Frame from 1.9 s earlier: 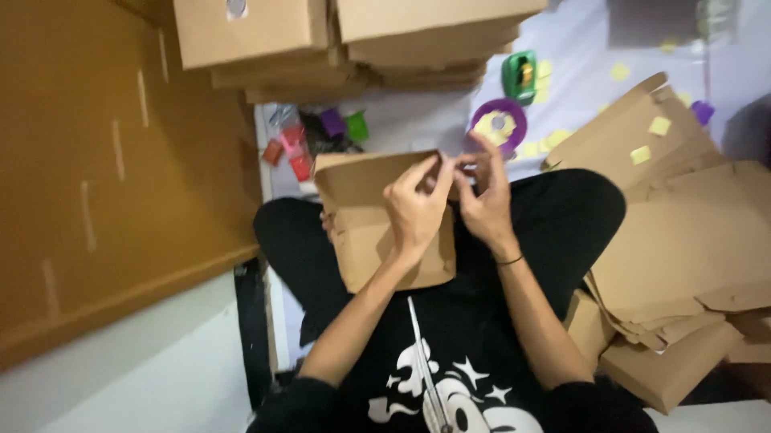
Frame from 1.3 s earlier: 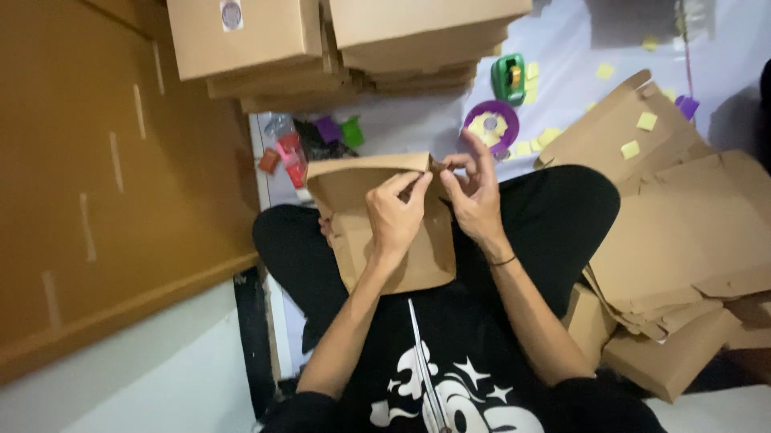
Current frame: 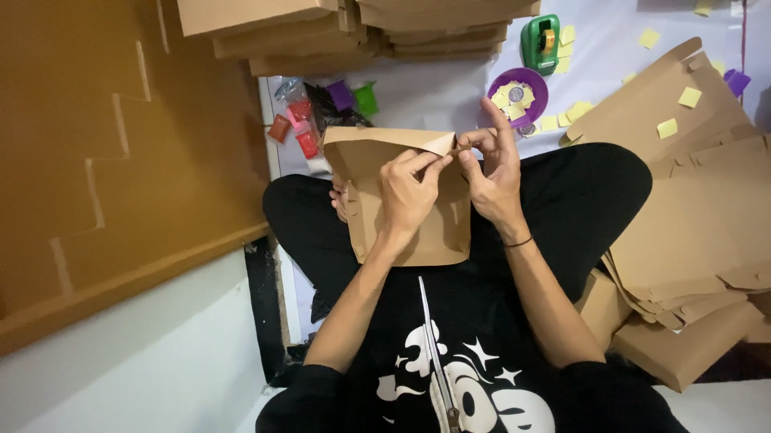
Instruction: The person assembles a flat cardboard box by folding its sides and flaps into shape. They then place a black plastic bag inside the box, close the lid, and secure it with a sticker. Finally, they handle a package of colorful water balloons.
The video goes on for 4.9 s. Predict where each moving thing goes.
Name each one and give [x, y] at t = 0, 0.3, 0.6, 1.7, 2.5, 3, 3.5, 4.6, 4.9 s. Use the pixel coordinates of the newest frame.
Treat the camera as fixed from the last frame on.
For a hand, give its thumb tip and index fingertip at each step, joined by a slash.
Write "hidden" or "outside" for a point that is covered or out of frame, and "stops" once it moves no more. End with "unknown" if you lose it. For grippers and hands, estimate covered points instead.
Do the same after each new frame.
brown cardboard box: [398, 197] [395, 199] [398, 196] [402, 197] [394, 201] [416, 189] [418, 166] [487, 150] [497, 148]
left hand: [449, 159]/[448, 162] [452, 158]/[450, 164] [440, 157]/[443, 161] [446, 154]/[448, 157] [440, 158]/[440, 150] [347, 187]/[314, 156] [364, 165]/[361, 133] [400, 241]/[354, 161] [405, 233]/[369, 160]
right hand: [460, 151]/[488, 100] [457, 150]/[491, 98] [456, 148]/[467, 132] [455, 149]/[455, 141] [433, 158]/[449, 145] [489, 127]/[483, 107] [483, 98]/[485, 76] [589, 85]/[589, 31] [615, 74]/[600, 25]

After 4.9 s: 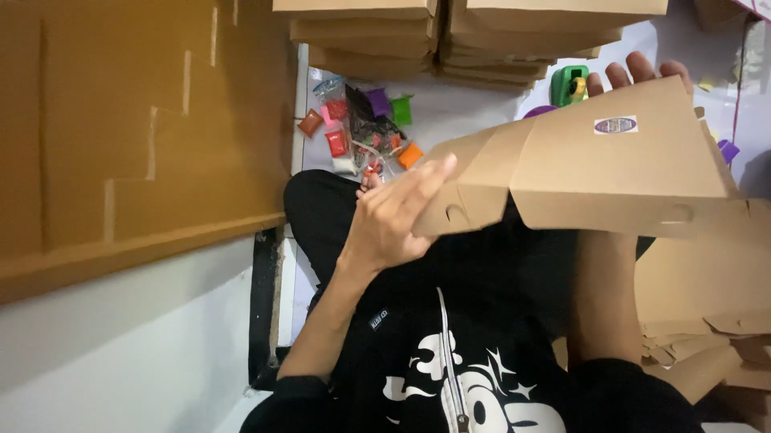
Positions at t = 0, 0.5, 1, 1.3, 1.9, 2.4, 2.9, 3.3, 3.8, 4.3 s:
brown cardboard box: [566, 168] [516, 116] [523, 132] [536, 111] [561, 205] [548, 210] [547, 195] [546, 212] [552, 216] [567, 219]
left hand: [465, 236]/[453, 160] [432, 175]/[423, 134] [424, 176]/[429, 149] [448, 208]/[439, 160] [443, 189]/[450, 176] [459, 192]/[451, 183] [467, 194]/[458, 190] [458, 188]/[451, 185] [453, 194]/[458, 187] [463, 197]/[451, 155]
right hand: [675, 121]/[666, 77] [624, 130]/[662, 81] [511, 184]/[498, 172] [483, 133]/[482, 133] [489, 199]/[491, 198] [472, 200]/[476, 199] [480, 198]/[482, 196] [476, 201]/[477, 199] [473, 206]/[473, 203] [469, 212]/[469, 208]

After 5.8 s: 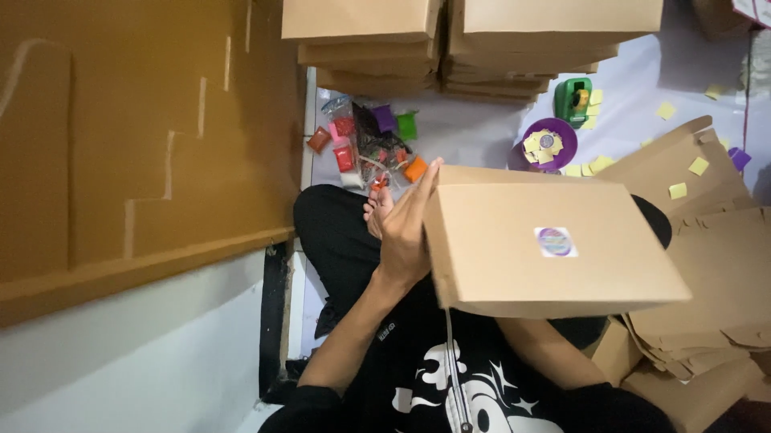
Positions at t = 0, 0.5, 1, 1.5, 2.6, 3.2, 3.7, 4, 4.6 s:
brown cardboard box: [545, 243] [534, 225] [412, 172] [417, 166] [430, 207] [423, 204] [422, 205] [418, 204] [411, 207]
left hand: [444, 200]/[436, 160] [450, 196]/[431, 147] [346, 172]/[353, 170] [393, 206]/[357, 198] [471, 207]/[463, 201] [477, 214]/[469, 206] [471, 217]/[469, 207] [467, 214]/[463, 205] [458, 225]/[450, 206]
right hand: [436, 238]/[434, 229] [436, 248]/[432, 236] [519, 204]/[557, 170] [508, 184]/[510, 169] [496, 216]/[493, 207] [482, 205]/[484, 206] [480, 206]/[481, 205] [482, 207]/[481, 205] [480, 204]/[482, 199]

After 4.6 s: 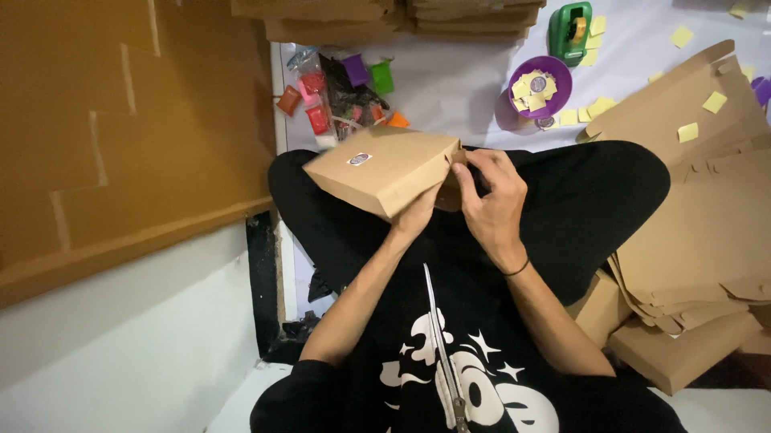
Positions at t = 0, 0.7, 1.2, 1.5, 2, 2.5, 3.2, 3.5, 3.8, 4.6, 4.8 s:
brown cardboard box: [388, 171] [397, 178] [390, 167] [396, 156] [391, 170] [399, 138] [443, 127] [469, 128] [454, 135] [452, 103] [451, 94]
left hand: [444, 184]/[436, 164] [447, 178]/[434, 162] [453, 169]/[436, 160] [448, 160]/[442, 165] [416, 168]/[433, 172] [463, 175]/[454, 176] [394, 151]/[362, 126] [391, 141]/[389, 134] [400, 156]/[384, 148] [399, 110]/[391, 101] [394, 105]/[397, 99]
right hand: [455, 163]/[458, 157] [467, 164]/[465, 170] [458, 158]/[460, 155] [448, 164]/[455, 145] [460, 160]/[464, 140] [479, 152]/[482, 130] [511, 151]/[514, 152] [534, 142]/[529, 161] [512, 138]/[512, 149] [497, 103]/[494, 101] [494, 97]/[494, 95]

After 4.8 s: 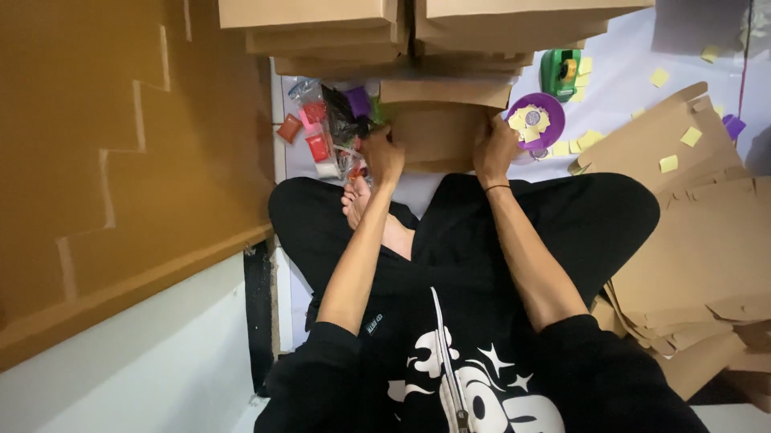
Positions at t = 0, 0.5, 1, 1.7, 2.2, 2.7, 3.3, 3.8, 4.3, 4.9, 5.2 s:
brown cardboard box: [441, 124] [434, 108] [438, 94] [447, 96] stops
black plastic bag: hidden hidden hidden [310, 347] [327, 360] [265, 341] [428, 212] [417, 268] [395, 246] [400, 239] [403, 244]
left hand: [391, 136]/[394, 131] [394, 129]/[391, 119] [386, 131]/[388, 111] [325, 326]/[290, 308] [295, 349]/[293, 354] [216, 307]/[230, 298] [362, 181]/[377, 189] [410, 263]/[409, 255] [356, 226]/[359, 223] [351, 228]/[356, 224] [353, 233]/[357, 227]
right hand: [486, 132]/[485, 129] [480, 128]/[481, 96] [488, 130]/[499, 95] [446, 188]/[432, 179] [456, 190]/[443, 188] [460, 191]/[443, 190] [494, 157]/[484, 160] [485, 159]/[485, 150] [404, 158]/[400, 132] [394, 117]/[397, 112] [387, 100]/[394, 103]

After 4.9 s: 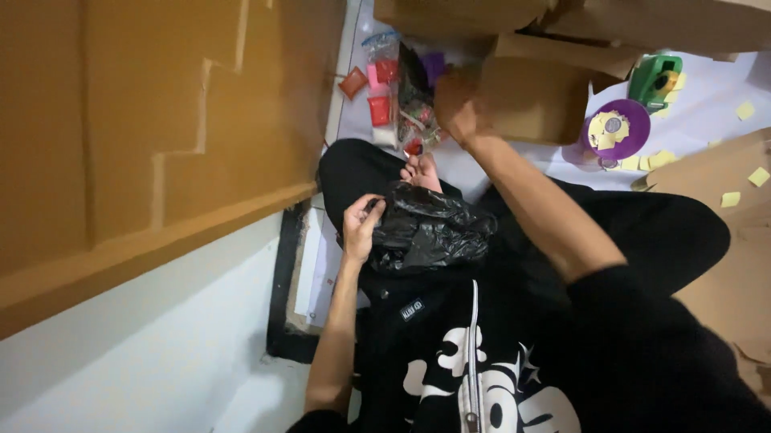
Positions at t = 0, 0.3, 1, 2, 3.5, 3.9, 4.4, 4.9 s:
brown cardboard box: [542, 90] [542, 90] [542, 90] [542, 90] [542, 90] [530, 87] [510, 89] [520, 78]
black plastic bag: [431, 229] [432, 233] [432, 229] [520, 230] [522, 78] [516, 102] [504, 111] [522, 114]
left hand: [382, 206]/[387, 202] [381, 211]/[385, 206] [387, 202]/[388, 200] [586, 299]/[597, 289] [476, 126]/[461, 115] [468, 137]/[460, 105] [456, 140]/[451, 116] [456, 134]/[444, 114]
right hand: [447, 93]/[451, 88] [437, 72]/[443, 77] [496, 142]/[503, 153] [516, 239]/[509, 224] [513, 115]/[542, 79] [517, 130]/[513, 111] [494, 147]/[489, 120] [567, 107]/[606, 84]

